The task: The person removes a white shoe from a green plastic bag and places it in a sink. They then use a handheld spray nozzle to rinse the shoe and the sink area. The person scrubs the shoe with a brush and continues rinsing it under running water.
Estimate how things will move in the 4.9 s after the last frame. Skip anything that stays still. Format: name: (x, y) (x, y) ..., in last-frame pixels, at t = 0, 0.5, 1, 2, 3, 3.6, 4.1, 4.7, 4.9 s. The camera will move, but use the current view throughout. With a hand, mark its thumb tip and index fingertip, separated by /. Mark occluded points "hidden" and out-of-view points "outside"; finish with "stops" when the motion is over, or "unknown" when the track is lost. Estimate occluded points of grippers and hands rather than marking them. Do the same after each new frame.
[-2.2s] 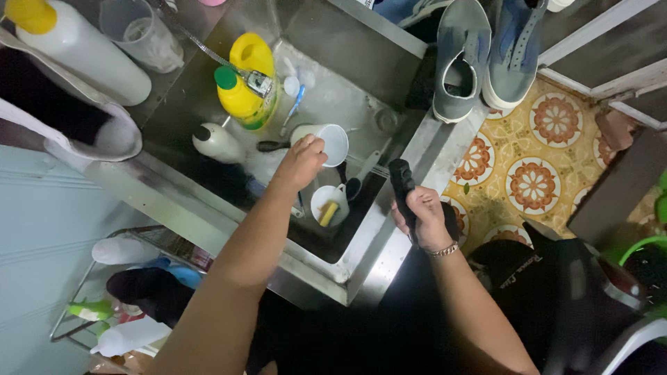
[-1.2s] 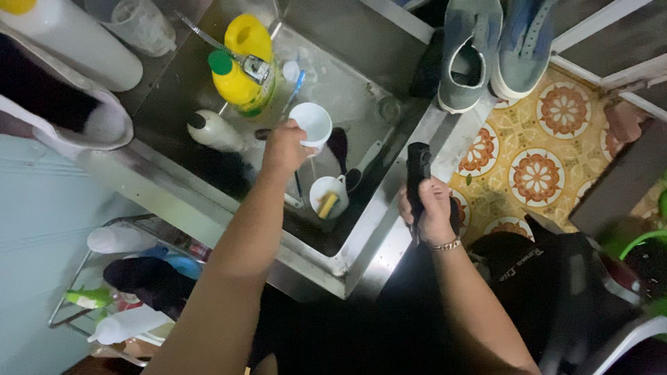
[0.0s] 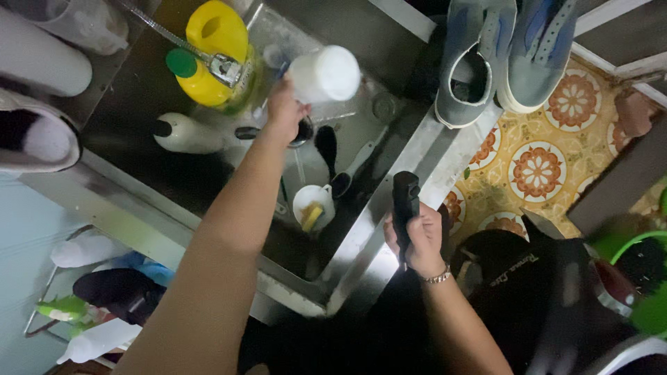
black spray nozzle: (405, 203) (403, 202) (392, 204) (379, 198) (370, 203) (398, 193) (398, 193) (371, 206) (375, 205)
white plastic cup: (324, 75) (346, 103) stops
black brush: (273, 132) (273, 132) (296, 136) (296, 156) (293, 175) (326, 104) (344, 110) stops
left hand: (291, 81)/(299, 81) (290, 122)/(295, 94) (297, 152)/(288, 138) (304, 163)/(300, 169) (300, 147)/(304, 163) (329, 117)/(318, 112) (330, 140)/(309, 130) (320, 151)/(309, 142) (329, 151)/(319, 140)
right hand: (417, 221)/(390, 220) (420, 215)/(386, 218) (403, 213)/(382, 220) (383, 196)/(373, 211) (377, 205)/(367, 218) (399, 207)/(382, 205) (408, 203)/(384, 205) (372, 208)/(368, 217) (376, 209)/(368, 219)

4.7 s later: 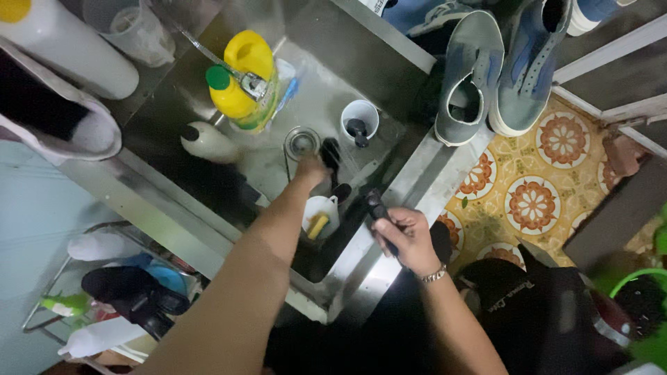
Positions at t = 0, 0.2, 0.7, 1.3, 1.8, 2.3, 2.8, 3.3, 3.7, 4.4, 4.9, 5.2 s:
black spray nozzle: (380, 220) (384, 219) (390, 213) (391, 211) (392, 214) (390, 217) (374, 223) (372, 222) (377, 215) (376, 214) (383, 210) (387, 215)
black brush: (330, 155) (328, 154) (318, 137) (337, 120) (368, 121) stops
white-handled brush with black bristles: (354, 182) (354, 182) (354, 182) (354, 182) (354, 182) (326, 164) (314, 154) (316, 157) (323, 163) (325, 161) (311, 122) (360, 89)
left hand: (327, 167)/(317, 157) (336, 168)/(328, 157) (321, 155)/(313, 148) (322, 142)/(329, 131) (332, 145)/(330, 131) (327, 171)/(328, 175) (310, 148)/(318, 153) (312, 151)/(323, 152) (319, 155)/(330, 156) (319, 154)/(335, 152) (325, 133)/(318, 121) (350, 104)/(351, 80)
right hand: (381, 222)/(376, 231) (385, 223)/(377, 232) (393, 222)/(382, 229) (392, 223)/(380, 224) (397, 224)/(380, 224) (397, 224)/(385, 232) (380, 229)/(374, 236) (375, 229)/(372, 237) (381, 221)/(375, 230) (380, 218)/(374, 228) (379, 229)/(376, 227) (381, 230)/(380, 228)

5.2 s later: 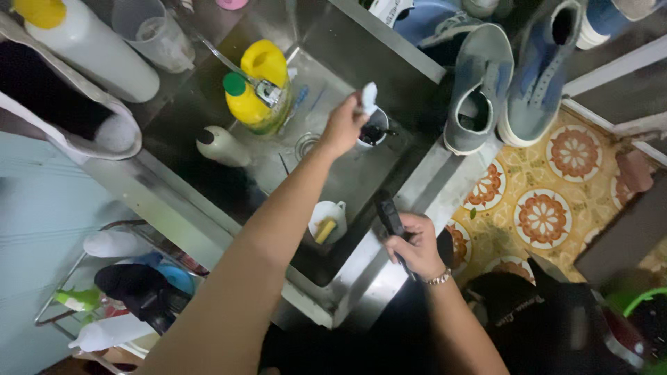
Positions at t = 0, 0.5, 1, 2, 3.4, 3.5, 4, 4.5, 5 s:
black spray nozzle: (392, 224) (395, 220) (390, 218) (403, 213) (363, 215) (361, 215) (357, 226) (372, 241) (424, 218)
white plastic cup: (372, 127) (372, 127) (372, 127) (346, 126) (269, 200) (268, 198) (271, 196) stops
black brush: (369, 135) (369, 135) (369, 135) (344, 137) (259, 232) (258, 230) (258, 229) (259, 226) (258, 222)
black brush: (379, 132) (379, 132) (379, 132) (355, 132) (279, 215) (278, 215) (279, 212) (279, 209) (279, 205)
white-handled brush with black bristles: (368, 103) (374, 111) (374, 111) (353, 109) (254, 195) (248, 195) (235, 195) (234, 193) (236, 189)
blue toothbrush: (297, 103) (297, 103) (323, 98) (322, 110) (207, 213) (206, 210) (212, 208) (214, 206) (216, 201)
left hand: (358, 117)/(359, 95) (309, 113)/(300, 99) (321, 119)/(315, 113) (340, 130)/(341, 130) (250, 219)/(254, 198) (247, 218)/(248, 202) (252, 210)/(251, 211) (248, 212)/(249, 210) (251, 205)/(250, 210)
right hand: (386, 239)/(385, 237) (390, 240)/(388, 235) (384, 239)/(385, 235) (409, 216)/(392, 227) (352, 224)/(365, 229) (351, 226)/(366, 230) (349, 240)/(362, 233) (372, 255)/(373, 242) (434, 231)/(411, 222)

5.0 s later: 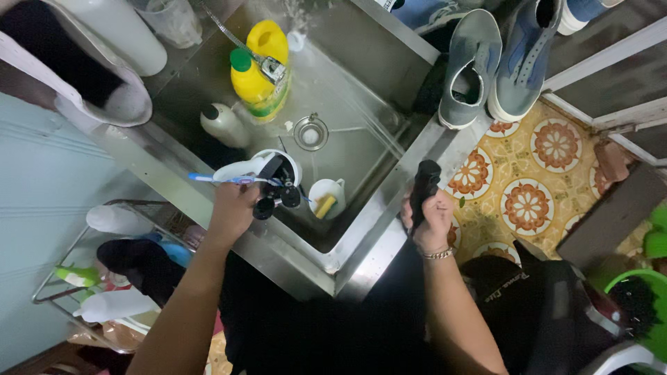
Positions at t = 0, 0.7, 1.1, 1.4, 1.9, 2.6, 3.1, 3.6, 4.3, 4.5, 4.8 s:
black spray nozzle: (424, 190) (441, 178) (458, 175) (455, 170) (439, 171) (407, 174) (406, 170) (387, 182) (333, 211) (342, 197) (369, 183)
white plastic cup: (275, 174) (318, 148) (353, 108) (369, 87) (326, 78) stops
black brush: (266, 201) (316, 163) hidden hidden hidden hidden hidden hidden hidden hidden hidden
black brush: (285, 186) (329, 155) (362, 114) (340, 87) (308, 47) stops
white-handled brush with black bristles: (243, 171) (294, 143) (338, 101) (355, 77) (302, 43) stops
blue toothbrush: (225, 179) (285, 149) (330, 107) (346, 86) (325, 72) (296, 51) stops
white scrub brush with blue bristles: hidden hidden hidden hidden hidden hidden hidden (276, 194) (280, 188) (296, 174) (319, 153)
left hand: (258, 186)/(257, 191) (314, 166)/(308, 158) (348, 110)/(351, 116) (337, 110)/(339, 87) (323, 133)/(327, 113) (316, 152)/(321, 130) (316, 147)/(318, 133) (270, 168)/(266, 165) (281, 176)/(266, 176) (295, 163)/(282, 169) (317, 142)/(325, 151)
right hand: (434, 201)/(412, 196) (448, 189)/(424, 187) (467, 187)/(438, 178) (466, 181)/(438, 176) (444, 177)/(426, 180) (415, 177)/(399, 186) (414, 172)/(399, 182) (392, 181)/(385, 196) (337, 210)/(352, 224) (345, 198)/(354, 214) (374, 181)/(368, 197)

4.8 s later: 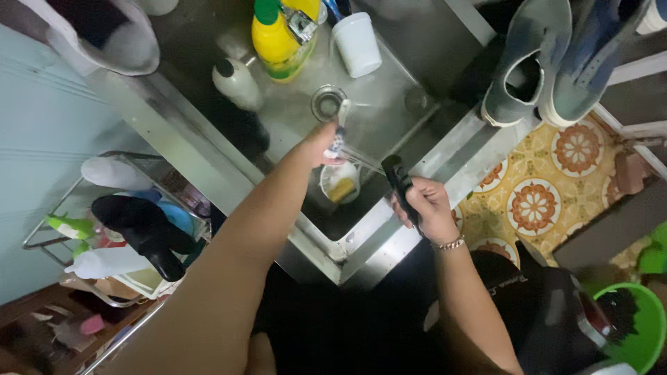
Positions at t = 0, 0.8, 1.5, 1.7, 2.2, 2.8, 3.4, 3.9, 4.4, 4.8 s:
black spray nozzle: (401, 187) (404, 181) (395, 185) (397, 184) (400, 181) (398, 180) (406, 180) (404, 188) (443, 188) (440, 188)
white scrub brush with blue bristles: (339, 133) (356, 143) (361, 140) (360, 142) (366, 144) (368, 140) (352, 115) (327, 116) (348, 135) (345, 137)
left hand: (340, 121)/(346, 133) (352, 137)/(359, 150) (348, 140)/(358, 148) (351, 142)/(361, 152) (357, 142)/(362, 154) (356, 139)/(362, 151) (359, 131)/(354, 133) (331, 137)/(319, 128) (339, 150)/(339, 146) (336, 151)/(337, 145)
right hand: (409, 188)/(396, 201) (409, 181)/(398, 194) (401, 186)/(394, 202) (401, 184)/(395, 200) (403, 180)/(396, 195) (402, 179)/(395, 195) (405, 179)/(399, 192) (412, 188)/(400, 202) (464, 193)/(433, 188) (461, 192)/(425, 199)

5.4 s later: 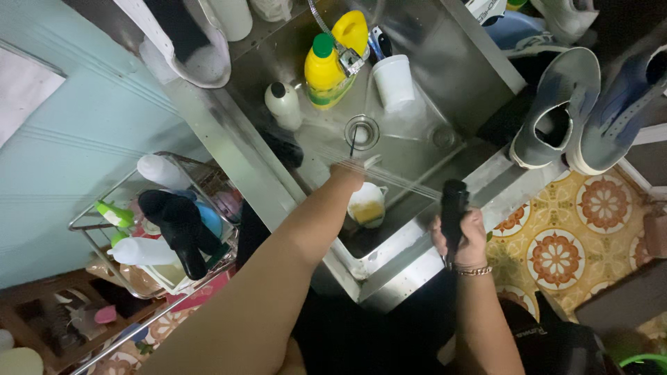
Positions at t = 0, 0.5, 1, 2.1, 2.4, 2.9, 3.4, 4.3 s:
black spray nozzle: (452, 214) (447, 212) (449, 213) (463, 209) (465, 221) (557, 294) hidden hidden
white scrub brush with blue bristles: (365, 165) (362, 164) (363, 164) (355, 154) (315, 158) (323, 170) (322, 161) (342, 187)
left hand: (357, 176)/(354, 170) (357, 176)/(354, 169) (358, 175)/(354, 169) (360, 168)/(346, 164) (329, 174)/(320, 152) (332, 199)/(319, 172) (322, 190)/(315, 160) (256, 136)/(232, 117)
right hand: (471, 217)/(439, 223) (467, 213)/(433, 224) (472, 214)/(438, 222) (490, 212)/(448, 219) (490, 227)/(448, 230) (585, 303)/(551, 277) (457, 268)/(444, 261) (353, 204)/(362, 194)

